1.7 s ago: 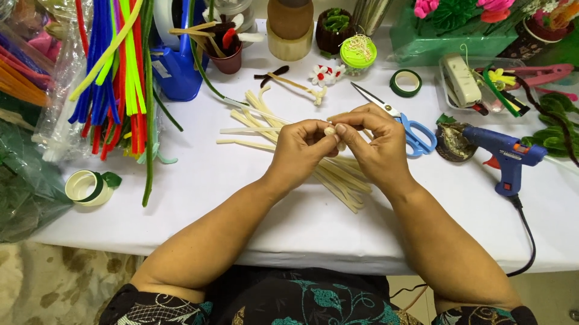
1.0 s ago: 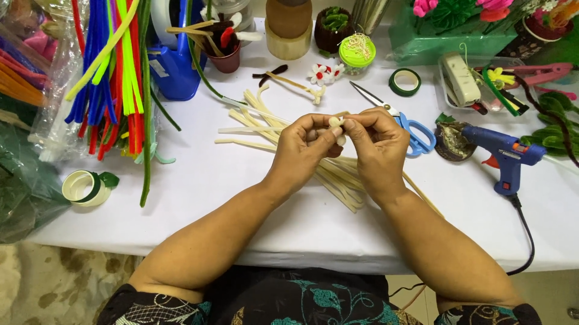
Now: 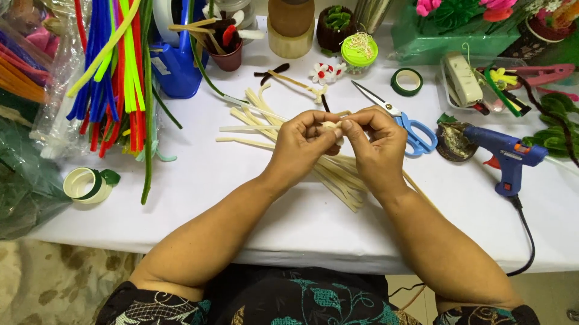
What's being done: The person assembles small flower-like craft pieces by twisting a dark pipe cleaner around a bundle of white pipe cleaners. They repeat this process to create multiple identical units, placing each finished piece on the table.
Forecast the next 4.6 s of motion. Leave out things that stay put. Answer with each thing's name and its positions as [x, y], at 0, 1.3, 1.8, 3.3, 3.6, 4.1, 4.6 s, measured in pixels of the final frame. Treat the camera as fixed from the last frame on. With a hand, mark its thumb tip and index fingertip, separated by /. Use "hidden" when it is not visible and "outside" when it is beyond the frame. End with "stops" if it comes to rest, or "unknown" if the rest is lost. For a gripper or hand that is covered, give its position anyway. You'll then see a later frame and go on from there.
left hand: [340, 132]/[339, 119] [337, 128]/[335, 119] [343, 134]/[340, 125] [337, 129]/[345, 126] [333, 129]/[336, 130] [328, 125]/[333, 128] [328, 125]/[329, 128]
right hand: [344, 119]/[343, 121] [340, 119]/[338, 116] [336, 123]/[335, 118] [331, 131]/[342, 121] [329, 131]/[338, 130] [342, 131]/[345, 139] [337, 136]/[341, 145]

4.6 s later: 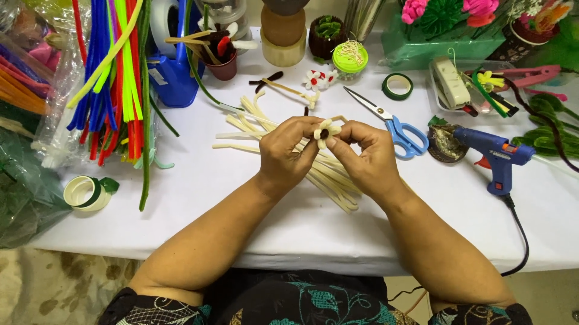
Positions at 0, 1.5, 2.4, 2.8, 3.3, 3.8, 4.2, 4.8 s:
cream flower with dark brown stem: [325, 134] [322, 118] [322, 123] [329, 125] [322, 125] [320, 128] stops
left hand: [321, 129]/[321, 132] [326, 124]/[330, 124] [315, 120]/[319, 115] [315, 125]/[329, 113] [323, 130]/[326, 118] [323, 131]/[326, 124] stops
right hand: [330, 139]/[334, 149] [323, 139]/[332, 131] [346, 122]/[334, 134] [344, 123]/[339, 133] [332, 131]/[332, 135] [332, 130]/[331, 136] stops

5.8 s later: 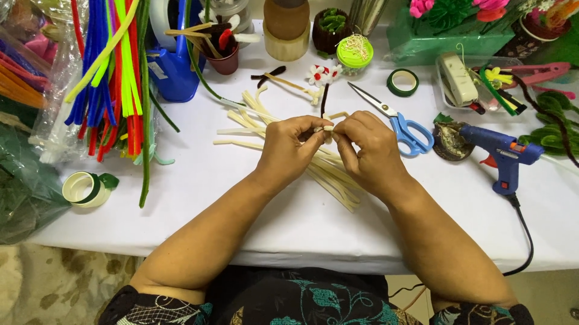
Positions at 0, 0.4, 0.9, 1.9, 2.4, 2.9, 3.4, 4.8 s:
cream flower with dark brown stem: [324, 128] [324, 123] [326, 124] [326, 118] [327, 125] [327, 116] [327, 122] [327, 125]
left hand: [325, 132]/[331, 125] [324, 127]/[328, 119] [328, 127]/[333, 115] [327, 121]/[327, 113] [325, 129]/[328, 121] [326, 121]/[325, 106] [326, 127]/[329, 120] [327, 127]/[330, 123]
right hand: [336, 130]/[335, 137] [334, 126]/[331, 132] [336, 126]/[334, 129] [336, 122]/[335, 122] [336, 124]/[335, 130] [338, 120]/[335, 124] [335, 121]/[334, 121] [334, 122]/[333, 127]

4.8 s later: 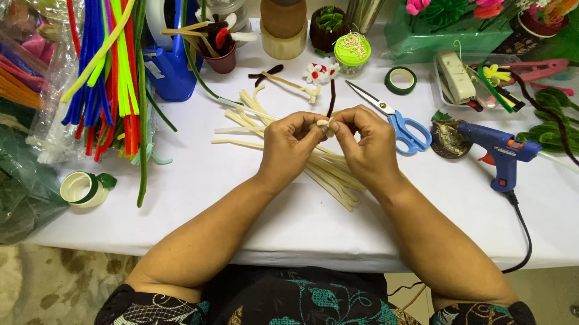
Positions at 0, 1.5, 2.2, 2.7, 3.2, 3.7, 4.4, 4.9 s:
cream flower with dark brown stem: [325, 123] [256, 76] [224, 62] [242, 63] [297, 99] [306, 100] [295, 90] [312, 109]
cream flower with tan stem: [298, 86] [298, 86] [291, 83] [300, 83] [302, 86] [323, 88] [336, 94] [319, 124]
left hand: [324, 125]/[328, 121] [254, 71]/[260, 70] [227, 61]/[234, 62] [243, 65]/[255, 64] [293, 97]/[306, 107] [295, 109]/[308, 122] [298, 102]/[309, 105] [311, 108]/[309, 102]
right hand: [332, 121]/[330, 125] [312, 137]/[308, 140] [304, 92]/[299, 85] [308, 67]/[310, 64] [303, 100]/[304, 96] [307, 109]/[306, 102] [335, 94]/[324, 89] [316, 99]/[313, 92]

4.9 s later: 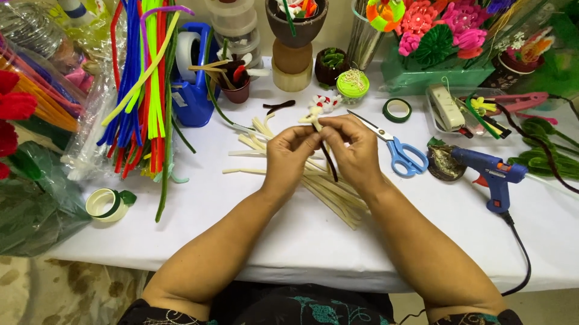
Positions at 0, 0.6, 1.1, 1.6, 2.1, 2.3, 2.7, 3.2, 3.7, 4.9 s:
cream flower with dark brown stem: [319, 135] [314, 130] [311, 124] [314, 129] [316, 130] [318, 132] [318, 133] [315, 132] [308, 127] [321, 132]
left hand: [319, 134]/[317, 129] [314, 131]/[310, 122] [310, 124]/[308, 122] [311, 126]/[309, 126] [314, 130]/[313, 129] [313, 129]/[312, 128] [311, 129]/[309, 129] [307, 131]/[304, 141] [303, 126]/[299, 136] [321, 137]/[321, 142]
right hand: [324, 127]/[321, 120] [319, 136]/[316, 128] [322, 134]/[319, 128] [325, 131]/[320, 126] [325, 130]/[320, 129] [326, 130]/[320, 129] [326, 133]/[324, 130] [319, 137]/[321, 134] [316, 144]/[310, 132] [333, 128]/[328, 132]

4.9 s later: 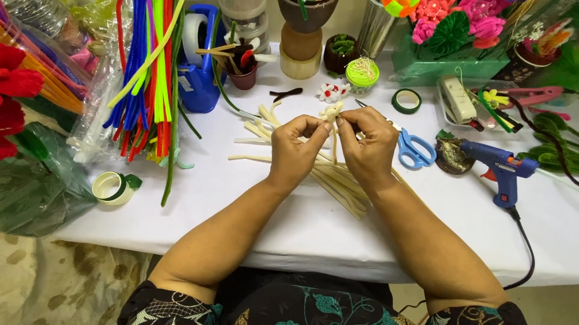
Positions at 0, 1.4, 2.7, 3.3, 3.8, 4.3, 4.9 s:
cream flower with dark brown stem: [328, 119] [323, 125] [330, 124] [331, 125] [327, 125] [322, 124] [318, 137]
left hand: [329, 124]/[328, 130] [321, 118]/[315, 126] [325, 128]/[327, 129] [324, 126]/[326, 134] [334, 132]/[322, 114] [318, 119]/[319, 116] [320, 136]/[318, 130]
right hand: [341, 115]/[336, 119] [323, 130]/[320, 128] [337, 123]/[335, 126] [336, 126]/[332, 132] [332, 125]/[333, 128] [329, 125]/[328, 123] [324, 135]/[325, 135]

